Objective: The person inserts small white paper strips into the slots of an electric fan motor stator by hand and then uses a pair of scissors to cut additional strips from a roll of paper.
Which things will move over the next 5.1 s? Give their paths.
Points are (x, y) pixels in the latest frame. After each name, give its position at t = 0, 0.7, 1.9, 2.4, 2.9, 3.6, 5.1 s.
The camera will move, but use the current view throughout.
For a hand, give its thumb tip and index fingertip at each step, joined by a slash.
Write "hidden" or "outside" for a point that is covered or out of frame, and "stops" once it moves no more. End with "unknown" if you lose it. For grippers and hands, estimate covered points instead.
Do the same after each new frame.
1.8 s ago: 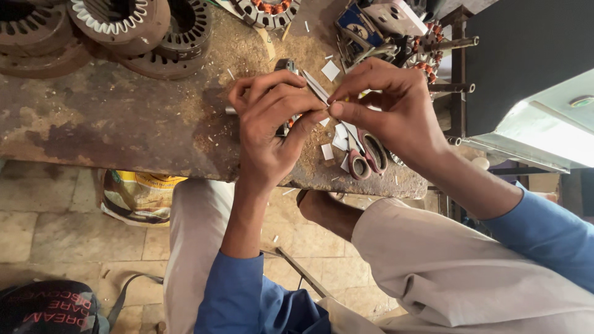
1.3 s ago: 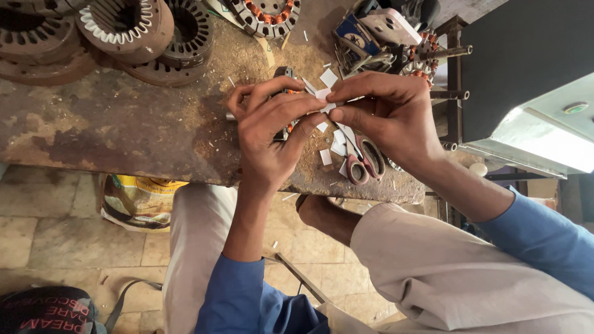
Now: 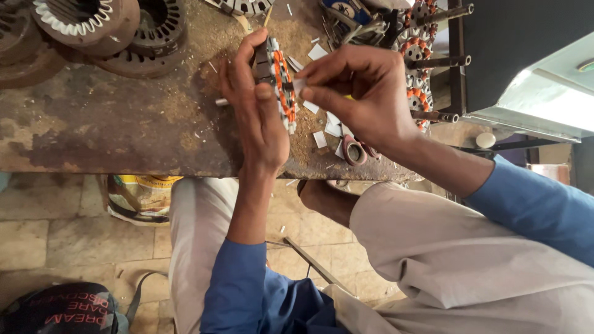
copper-wound stator with metal shaft: (278, 87) (266, 88) (264, 82) (262, 80) (259, 76) (261, 81) (262, 81)
small white paper strip: (299, 86) (275, 80) (271, 83) (271, 83) (272, 85) (273, 88) (271, 83)
left hand: (259, 93)/(263, 44) (234, 87)/(259, 38) (231, 81)/(258, 28) (238, 80)/(260, 30) (240, 82)/(259, 36) (233, 85)/(259, 31) (232, 87)/(261, 38)
right hand: (308, 94)/(312, 85) (283, 89)/(290, 83) (282, 94)/(285, 87) (283, 87)/(293, 68) (271, 84)/(290, 67) (290, 99)/(297, 91) (281, 87)/(296, 86)

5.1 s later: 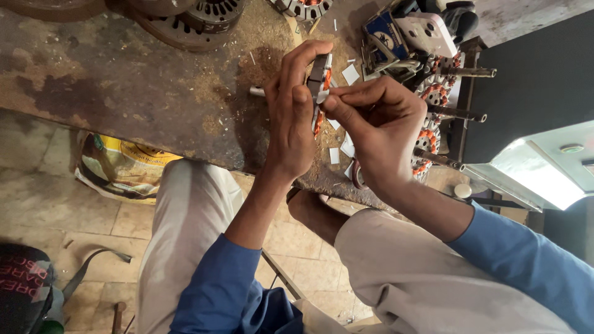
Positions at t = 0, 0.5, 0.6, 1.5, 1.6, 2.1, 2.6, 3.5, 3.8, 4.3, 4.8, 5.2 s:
copper-wound stator with metal shaft: (318, 93) (323, 96) (322, 95) (351, 115) (354, 116) (354, 115) (357, 111) (358, 119) stops
small white paper strip: (322, 96) (325, 100) (323, 99) (368, 119) (368, 118) (367, 118) hidden hidden (367, 123) (368, 129) (368, 132) (366, 134)
left hand: (295, 92)/(324, 52) (300, 92)/(327, 52) (301, 87)/(326, 49) (359, 121)/(364, 94) (362, 126)/(362, 95) (360, 120)/(354, 98) (361, 114)/(356, 97) (362, 121)/(355, 106) (366, 133)/(354, 126) (364, 143)/(355, 133) (363, 147)/(354, 137) (361, 147)/(349, 137)
right hand: (330, 103)/(344, 105) (333, 112)/(345, 106) (336, 118)/(347, 76) (364, 133)/(378, 90) (367, 130)/(380, 91) (369, 127)/(380, 95) (370, 121)/(382, 97) (370, 124)/(380, 97) (374, 126)/(384, 92) (371, 130)/(382, 98) stops

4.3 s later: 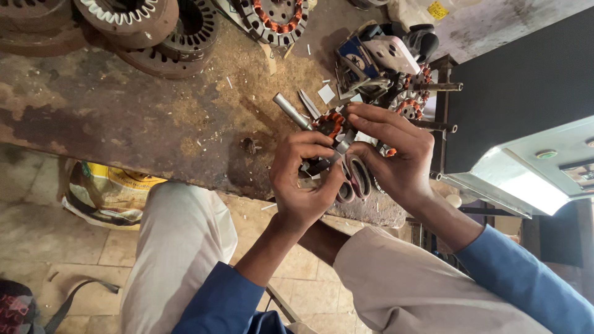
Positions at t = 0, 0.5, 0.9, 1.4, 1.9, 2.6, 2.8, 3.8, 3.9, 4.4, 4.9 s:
copper-wound stator with metal shaft: (330, 137) (327, 140) (328, 140) (315, 132) (301, 131) (302, 142) (305, 136) stops
small white paper strip: hidden hidden hidden hidden (316, 140) (339, 118) (333, 117) (329, 126) (330, 126) (332, 130) (331, 138)
left hand: (338, 161)/(327, 153) (338, 165)/(327, 157) (336, 165)/(322, 157) (327, 153)/(301, 123) (300, 145)/(282, 110) (306, 117)/(321, 105) (323, 129)/(322, 111) (333, 142)/(327, 125) (333, 143)/(327, 126) (334, 148)/(326, 137) (306, 137)/(308, 101)
right hand: (345, 148)/(352, 118) (347, 151)/(348, 119) (347, 149)/(348, 121) (344, 125)/(350, 94) (320, 150)/(321, 135) (344, 125)/(351, 116) (339, 126)/(347, 110) (339, 145)/(340, 127) (337, 146)/(339, 127) (338, 155)/(338, 136) (338, 149)/(339, 141)

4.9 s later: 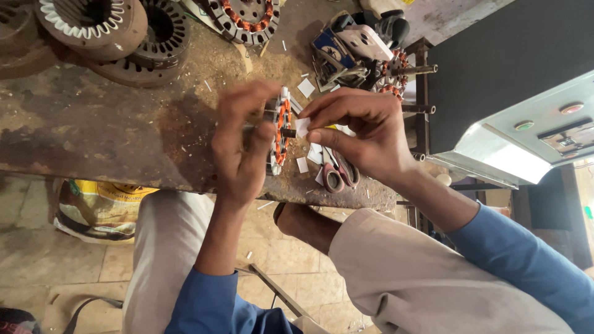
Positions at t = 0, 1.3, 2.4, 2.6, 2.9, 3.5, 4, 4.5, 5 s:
small white paper strip: (303, 127) (287, 114) (284, 135) (284, 139) (284, 137) (285, 132) (292, 124) (302, 116) (299, 113)
left hand: (276, 127)/(275, 92) (252, 108)/(272, 86) (235, 127)/(274, 90) (238, 127)/(276, 90) (235, 123)/(277, 91) (238, 124)/(278, 91) (271, 116)/(275, 100) (305, 129)/(298, 118) (302, 125)/(290, 116)
right hand: (311, 137)/(310, 129) (295, 125)/(292, 114) (287, 156)/(287, 146) (288, 155)/(289, 148) (292, 152)/(288, 153) (288, 148)/(293, 140) (301, 133)/(301, 129) (310, 129)/(310, 117) (308, 140)/(306, 119)

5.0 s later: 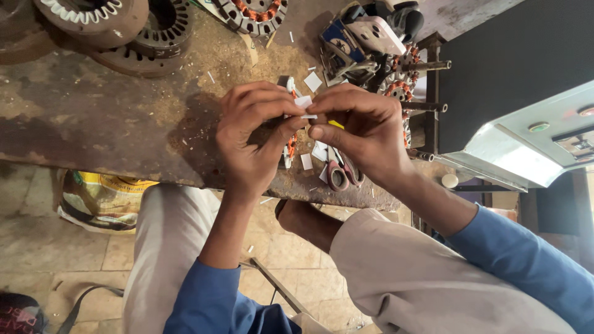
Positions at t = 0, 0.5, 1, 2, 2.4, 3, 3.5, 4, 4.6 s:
copper-wound stator with metal shaft: (289, 125) (289, 125) (284, 122) (272, 127) (283, 126) (294, 124) (280, 127) stops
small white paper strip: (305, 107) (314, 116) (308, 128) hidden hidden (313, 115) (320, 107) (314, 110) (308, 112)
left hand: (309, 119)/(296, 109) (315, 127)/(306, 119) (293, 130)/(310, 88) (244, 136)/(295, 97) (255, 133)/(306, 96) (292, 109)/(302, 88) (314, 113)/(307, 120) (309, 113)/(296, 109) (308, 109)/(284, 72)
right hand: (314, 135)/(313, 113) (319, 135)/(321, 120) (312, 140)/(314, 132) (287, 151)/(292, 145) (302, 145)/(306, 147) (313, 133)/(316, 117) (357, 168)/(353, 150) (333, 164)/(339, 144) (331, 204)/(322, 190)

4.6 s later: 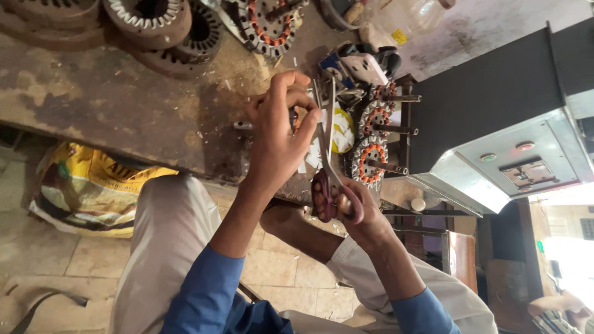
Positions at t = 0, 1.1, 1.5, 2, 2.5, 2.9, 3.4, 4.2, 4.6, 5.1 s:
left hand: (319, 112)/(305, 79) (319, 112)/(298, 88) (320, 112)/(298, 86) (319, 112)/(299, 87) (321, 113)/(300, 88) (321, 113)/(301, 89) (320, 114)/(301, 90) (322, 112)/(300, 88) (319, 112)/(299, 89) (321, 111)/(304, 86)
right hand: (329, 197)/(318, 188) (327, 203)/(321, 193) (328, 207)/(323, 191) (325, 204)/(322, 193) (328, 207)/(322, 193) (328, 208)/(323, 192) (325, 204)/(322, 194) (325, 205)/(326, 199) (336, 211)/(323, 195) (332, 209)/(321, 194)

